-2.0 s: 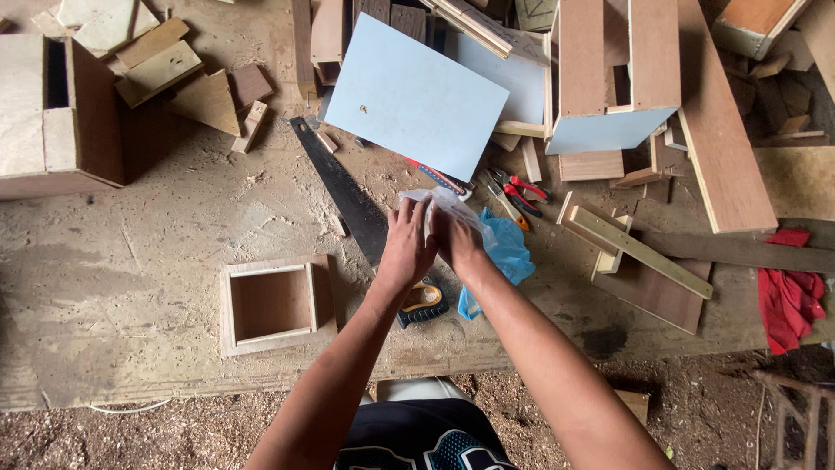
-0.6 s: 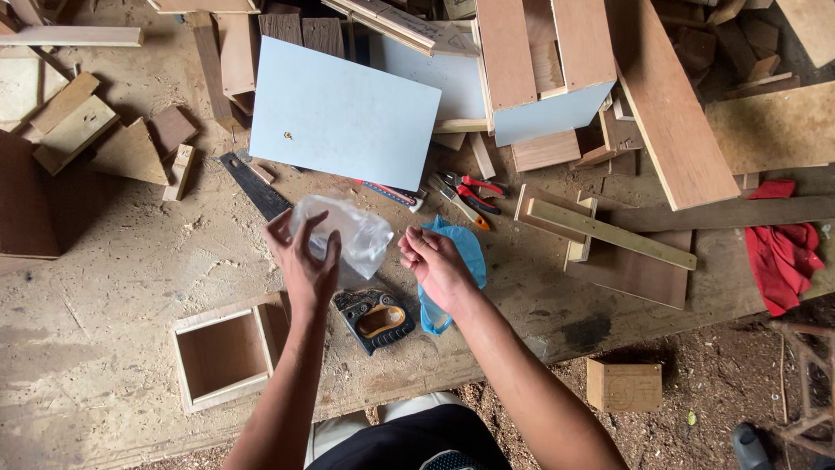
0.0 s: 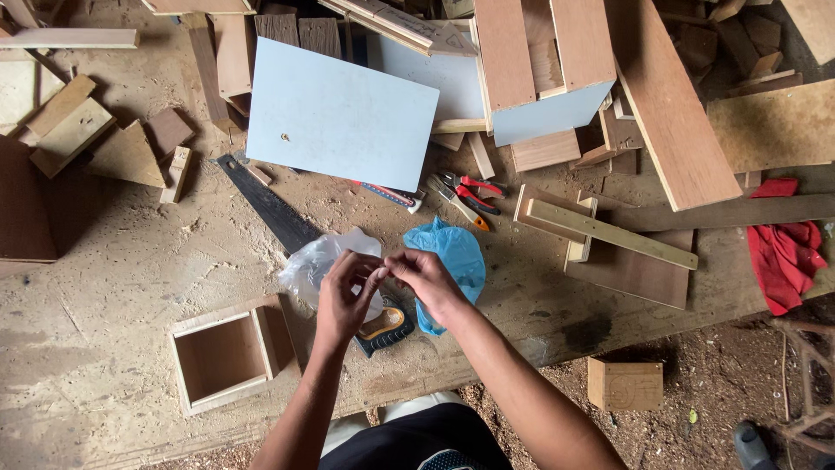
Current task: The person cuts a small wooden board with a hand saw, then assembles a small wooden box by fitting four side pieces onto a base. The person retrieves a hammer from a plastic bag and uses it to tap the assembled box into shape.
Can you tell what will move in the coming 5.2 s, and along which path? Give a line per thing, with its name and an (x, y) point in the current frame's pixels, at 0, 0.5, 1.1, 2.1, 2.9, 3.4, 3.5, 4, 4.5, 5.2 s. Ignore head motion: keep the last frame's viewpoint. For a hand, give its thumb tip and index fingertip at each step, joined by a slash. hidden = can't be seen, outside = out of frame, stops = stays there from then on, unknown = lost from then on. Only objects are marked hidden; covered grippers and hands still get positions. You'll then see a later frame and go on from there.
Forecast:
red claw hammer: (378, 191) (378, 191) (359, 195) (356, 250) (274, 333) (273, 301) (277, 301) stops
small plywood side piece: (267, 341) (267, 341) (267, 341) (267, 341) (267, 341) (267, 341) (269, 343) (287, 336) stops
small plywood side piece: (179, 372) (179, 372) (179, 372) (179, 372) (179, 372) (179, 372) (179, 372) (184, 368) (208, 361) (201, 361)
small plywood side piece: (228, 392) (228, 392) (228, 392) (228, 392) (228, 392) (228, 392) (228, 392) (250, 384) (279, 376) (288, 373)
small plywood side piece: (213, 325) (213, 325) (213, 325) (213, 325) (213, 325) (213, 325) (213, 325) (214, 325) (233, 321) (230, 318)
plywood base board: (231, 356) (231, 356) (231, 356) (231, 356) (231, 356) (231, 356) (231, 356) (244, 353) (266, 348) (270, 342)
left hand: (386, 270)/(378, 262) (352, 263)/(348, 275) (352, 227)/(355, 231) (293, 261)/(298, 256) (217, 308)/(225, 307) (183, 335)/(191, 339) (199, 333)/(201, 334) (216, 337)/(205, 323) (227, 330)/(218, 324) (196, 338)/(184, 336)
right hand: (386, 264)/(386, 273) (387, 237)/(389, 230) (390, 228)/(390, 214) (396, 281)/(384, 292) (308, 382)/(296, 355) (292, 327)/(297, 319) (293, 324)/(301, 311) (293, 320)/(309, 306) (296, 322)/(312, 309) (298, 320)/(309, 313)

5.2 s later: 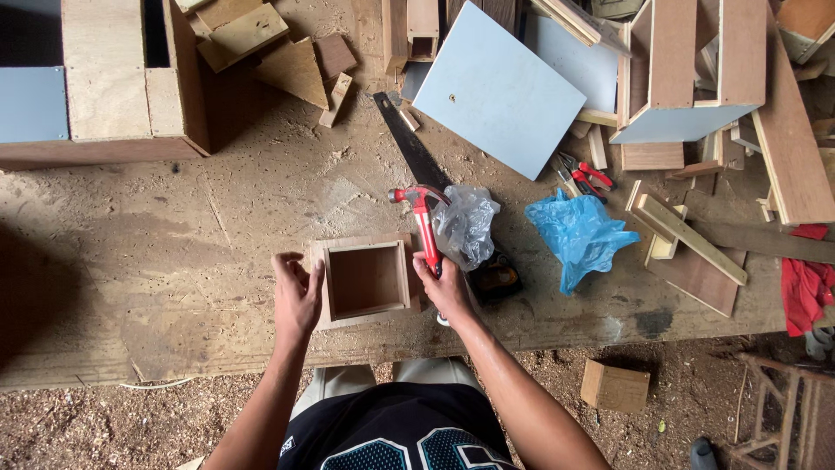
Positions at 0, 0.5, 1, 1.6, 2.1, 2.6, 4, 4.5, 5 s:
red claw hammer: (427, 238) (455, 264) (432, 256) (411, 242) (415, 242) (423, 239) (425, 231) (417, 225) (413, 221)
small plywood side piece: (406, 273) (408, 271) (397, 271) (393, 270) (398, 271) (404, 271) (405, 258) (397, 257) (394, 256)
small plywood side piece: (363, 248) (365, 245) (373, 243) (334, 243) (337, 246) (342, 246) (375, 224) stops
left hand: (318, 262)/(298, 259) (313, 267)/(317, 270) (381, 255)/(376, 233) (381, 243)/(379, 233) (389, 245)/(388, 236) (396, 243)/(396, 240) (384, 244)/(385, 234) (379, 241)/(376, 230) (382, 241)/(374, 233)
right hand: (414, 261)/(415, 258) (439, 277)/(434, 274) (419, 265)/(418, 257) (401, 250)/(400, 239) (402, 250)/(400, 238) (408, 254)/(406, 238) (402, 248)/(410, 234) (390, 233)/(401, 228) (384, 234)/(398, 226)

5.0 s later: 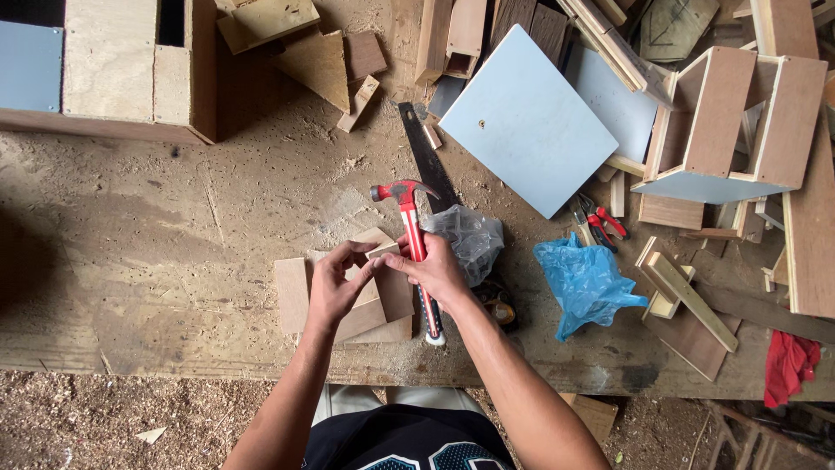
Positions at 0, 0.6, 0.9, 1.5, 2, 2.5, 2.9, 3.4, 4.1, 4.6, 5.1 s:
red claw hammer: (416, 245) (415, 246) (416, 251) (416, 250) (416, 248) (413, 240) (405, 241) (350, 234) (405, 233) (433, 258) (416, 275)
small plywood side piece: (391, 279) (392, 278) (390, 282) (392, 284) (393, 282) (380, 263) (377, 260) (376, 258) (376, 257) (368, 275) (362, 296)
left hand: (381, 262)/(373, 251) (379, 260)/(374, 245) (378, 264)/(375, 247) (379, 268)/(376, 250) (377, 266)/(374, 249) (372, 251)/(366, 234) (372, 249)/(367, 230) (370, 254)/(368, 244) (371, 250)/(366, 234) (364, 260)/(361, 245) (359, 271)/(356, 258)
right hand: (385, 258)/(398, 247) (383, 256)/(397, 252) (384, 259)/(398, 254) (385, 261)/(397, 253) (385, 262)/(399, 253) (378, 248)/(391, 237) (377, 254)/(384, 251) (341, 252)/(351, 247) (389, 240)/(393, 245) (414, 261)/(418, 268) (400, 284)/(402, 283)

